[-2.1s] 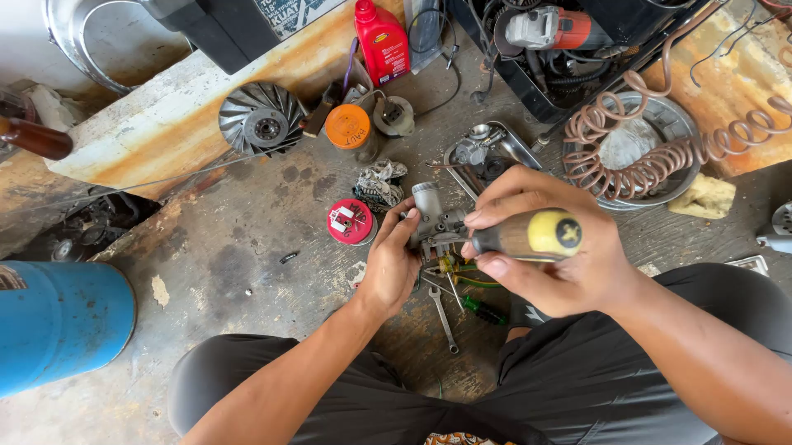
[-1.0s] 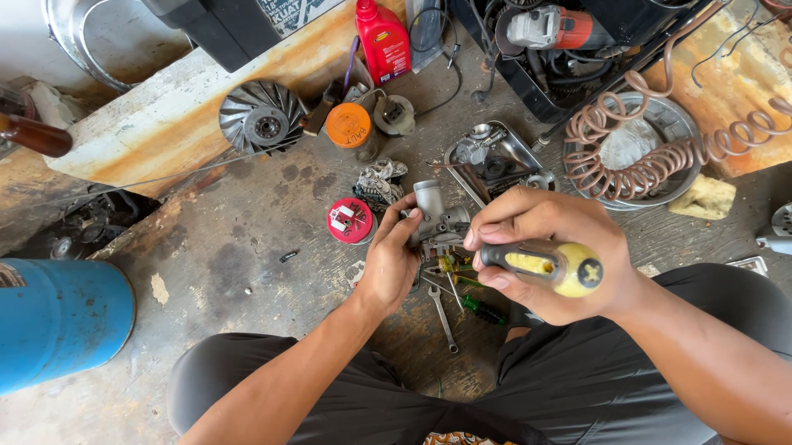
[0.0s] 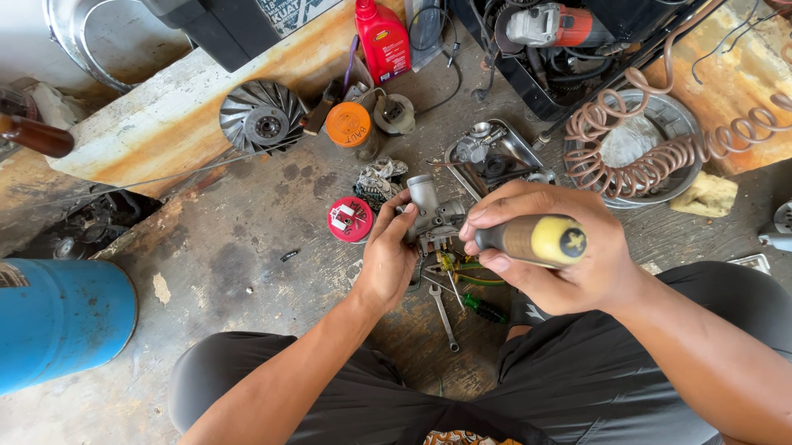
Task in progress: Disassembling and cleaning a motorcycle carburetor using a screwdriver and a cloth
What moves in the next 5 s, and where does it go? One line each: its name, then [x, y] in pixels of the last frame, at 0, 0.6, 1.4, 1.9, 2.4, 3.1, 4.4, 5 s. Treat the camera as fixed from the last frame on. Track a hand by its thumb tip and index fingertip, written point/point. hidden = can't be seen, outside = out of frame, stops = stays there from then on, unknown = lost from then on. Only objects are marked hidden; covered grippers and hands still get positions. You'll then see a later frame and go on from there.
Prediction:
yellow and black handled screwdriver: [517, 237] [522, 243] [530, 234] [545, 224] [547, 241] [549, 240] [554, 238] [556, 224]
left hand: [408, 210]/[418, 192] [408, 210]/[418, 193] [413, 209]/[415, 189] [412, 209]/[411, 187] [412, 210]/[410, 187] [413, 211]/[411, 187] [407, 208]/[401, 182] [406, 205]/[401, 181]
right hand: [486, 256]/[481, 225] [474, 269]/[492, 227] [488, 260]/[491, 219] [500, 252]/[501, 210] [493, 274]/[511, 228] [493, 268]/[518, 232] [493, 261]/[532, 229] [519, 246]/[496, 215]

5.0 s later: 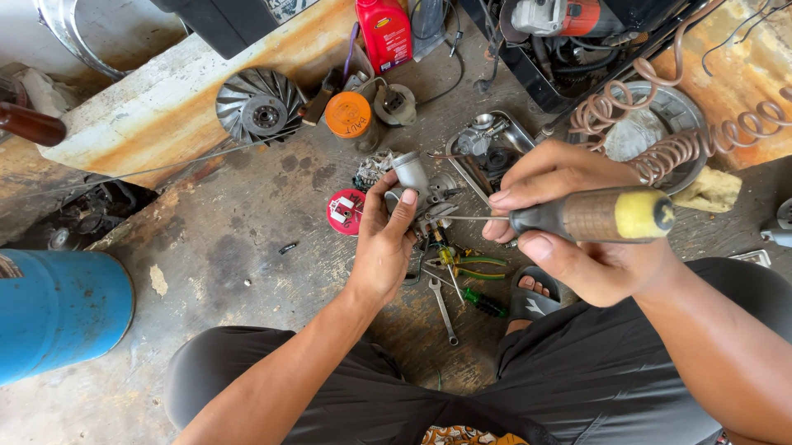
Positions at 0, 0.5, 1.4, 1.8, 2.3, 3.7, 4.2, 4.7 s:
yellow and black handled screwdriver: [564, 218] [557, 220] [532, 141] [491, 165] [494, 169] [616, 207] [616, 199] [608, 191]
left hand: [408, 197]/[404, 173] [407, 198]/[403, 174] [408, 205]/[394, 157] [406, 210]/[397, 157] [427, 222]/[401, 158] [403, 192]/[406, 173] stops
right hand: [526, 240]/[502, 207] [501, 245]/[504, 206] [517, 170]/[510, 154] [485, 193]/[474, 174] [488, 198]/[478, 180] [569, 226]/[545, 199] [566, 215]/[549, 191] [556, 204]/[548, 181]

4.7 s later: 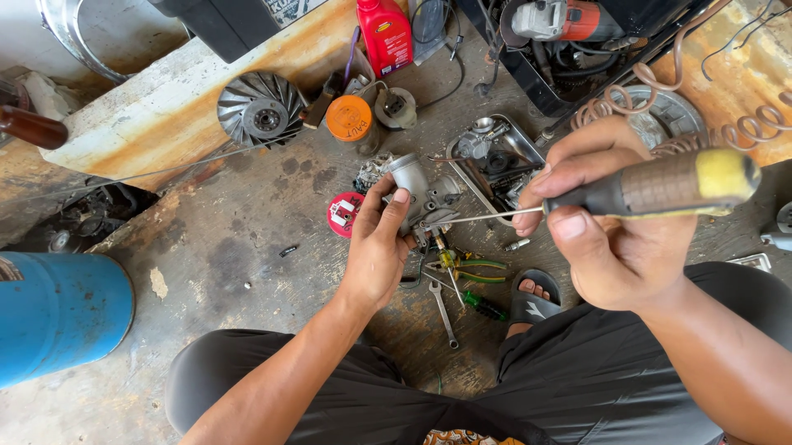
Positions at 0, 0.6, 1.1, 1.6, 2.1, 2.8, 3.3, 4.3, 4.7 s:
grey metal carburetor: [418, 198] [417, 196] [410, 200] [430, 196] [433, 201] [439, 205] [445, 246] [440, 245] [457, 234]
yellow and black handled screwdriver: [606, 197] [578, 240] [531, 146] [506, 189] [513, 194] [526, 188] [527, 196] [521, 190] [545, 174]
left hand: [400, 196]/[403, 176] [401, 199]/[397, 173] [432, 213]/[392, 167] [406, 204]/[398, 144] [414, 221]/[400, 159] [425, 235]/[405, 152] [422, 238]/[449, 168] [429, 236]/[448, 189] [402, 192]/[370, 137]
right hand: [554, 209]/[547, 186] [521, 251]/[529, 210] [497, 176]/[484, 156] [462, 235]/[496, 219] [471, 238]/[505, 222] [483, 243]/[515, 224] [507, 274]/[530, 229] [507, 254]/[514, 226] [519, 245]/[531, 208]

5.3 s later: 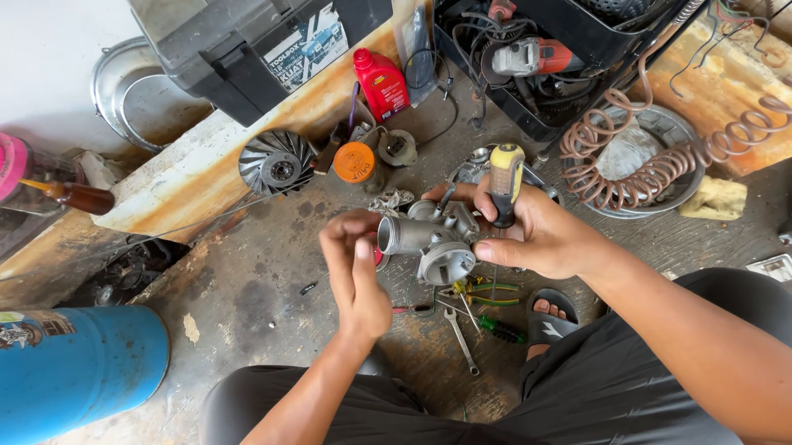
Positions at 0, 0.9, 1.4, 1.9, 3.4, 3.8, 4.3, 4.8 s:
grey metal carburetor: [431, 241] [413, 224] [455, 181] [440, 207] [386, 231] [382, 231] stops
yellow and black handled screwdriver: [504, 190] [477, 207] [530, 162] [528, 184] [588, 144] [577, 257] [579, 287] [554, 341]
left hand: [359, 245]/[365, 225] [429, 251]/[424, 238] [441, 273]/[406, 307] [430, 259]/[418, 260] [356, 220]/[394, 204] [368, 231]/[370, 202] [365, 233]/[363, 212] [368, 238]/[359, 212]
right hand: [483, 250]/[498, 220] [448, 259]/[465, 228] [490, 220]/[508, 187] [479, 243]/[511, 208] [563, 169]/[537, 155] [514, 263]/[465, 252] [459, 284]/[469, 258] [466, 291]/[443, 276]

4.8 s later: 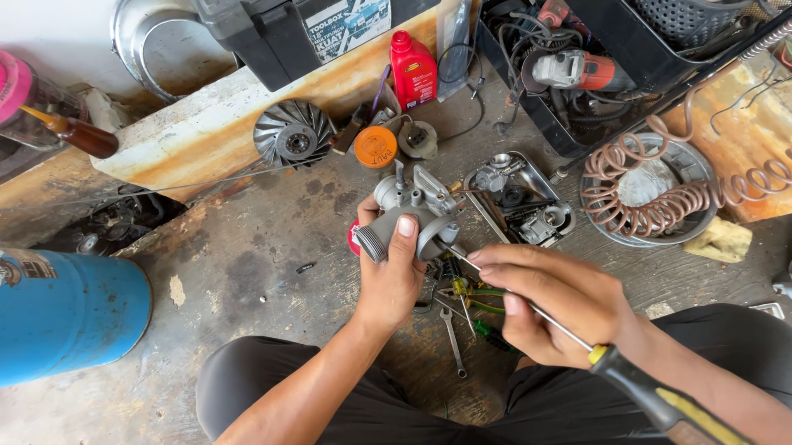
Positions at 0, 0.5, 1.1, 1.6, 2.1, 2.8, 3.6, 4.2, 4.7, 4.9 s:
yellow and black handled screwdriver: [606, 361] [579, 369] [581, 376] [561, 391] [568, 394] [566, 396] [557, 396] [647, 404] [555, 407] [548, 404]
left hand: [405, 223]/[393, 194] [407, 225]/[399, 195] [414, 220]/[396, 196] [413, 225]/[396, 189] [420, 234]/[394, 175] [416, 233]/[394, 181] [423, 230]/[394, 180] [392, 222]/[404, 158] [399, 227]/[395, 177] [399, 228]/[393, 180]
right hand: [510, 295]/[490, 276] [487, 287]/[473, 261] [493, 292]/[479, 265] [485, 301]/[472, 272] [487, 300]/[476, 272] [484, 301]/[479, 279] [484, 305]/[477, 276] [521, 314]/[514, 299] [484, 304]/[481, 284] [478, 307]/[475, 282]

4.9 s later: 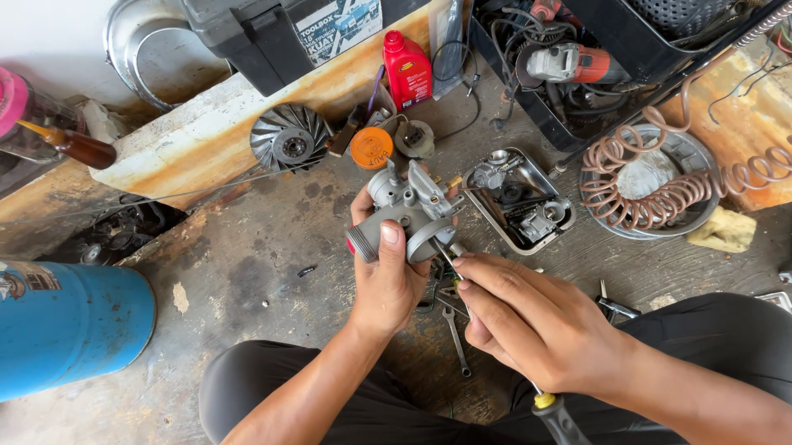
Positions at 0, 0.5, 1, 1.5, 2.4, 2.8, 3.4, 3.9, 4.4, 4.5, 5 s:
grey metal carburetor: [405, 215] [408, 215] [404, 217] [404, 220] [450, 221] [449, 242] [441, 203] [329, 184] [322, 213] [329, 219] [379, 232]
yellow and black handled screwdriver: [546, 403] [552, 399] [674, 378] [651, 398] [577, 278] [619, 365] [602, 251] [438, 213] [447, 221] [447, 221] hidden
dirty patterned cloth: hidden hidden hidden hidden [390, 194] [390, 194] [390, 194] [390, 194] [359, 175] [365, 187] [413, 166]
left hand: [392, 230]/[387, 181] [402, 228]/[384, 182] [386, 225]/[390, 165] [386, 227]/[394, 164] [474, 271]/[432, 185] [451, 274]/[433, 187] [476, 255]/[425, 161] [352, 189]/[319, 168] [305, 209]/[306, 189] [289, 214]/[315, 192] [312, 220]/[373, 182]
right hand: [474, 307]/[469, 281] [482, 299]/[472, 277] [530, 296]/[529, 286] [516, 311]/[511, 304] [499, 236]/[485, 188] [503, 256]/[492, 207] [508, 198]/[481, 173] [467, 235]/[472, 231] [412, 206]/[407, 179] [407, 208]/[412, 197] [490, 126]/[478, 126]

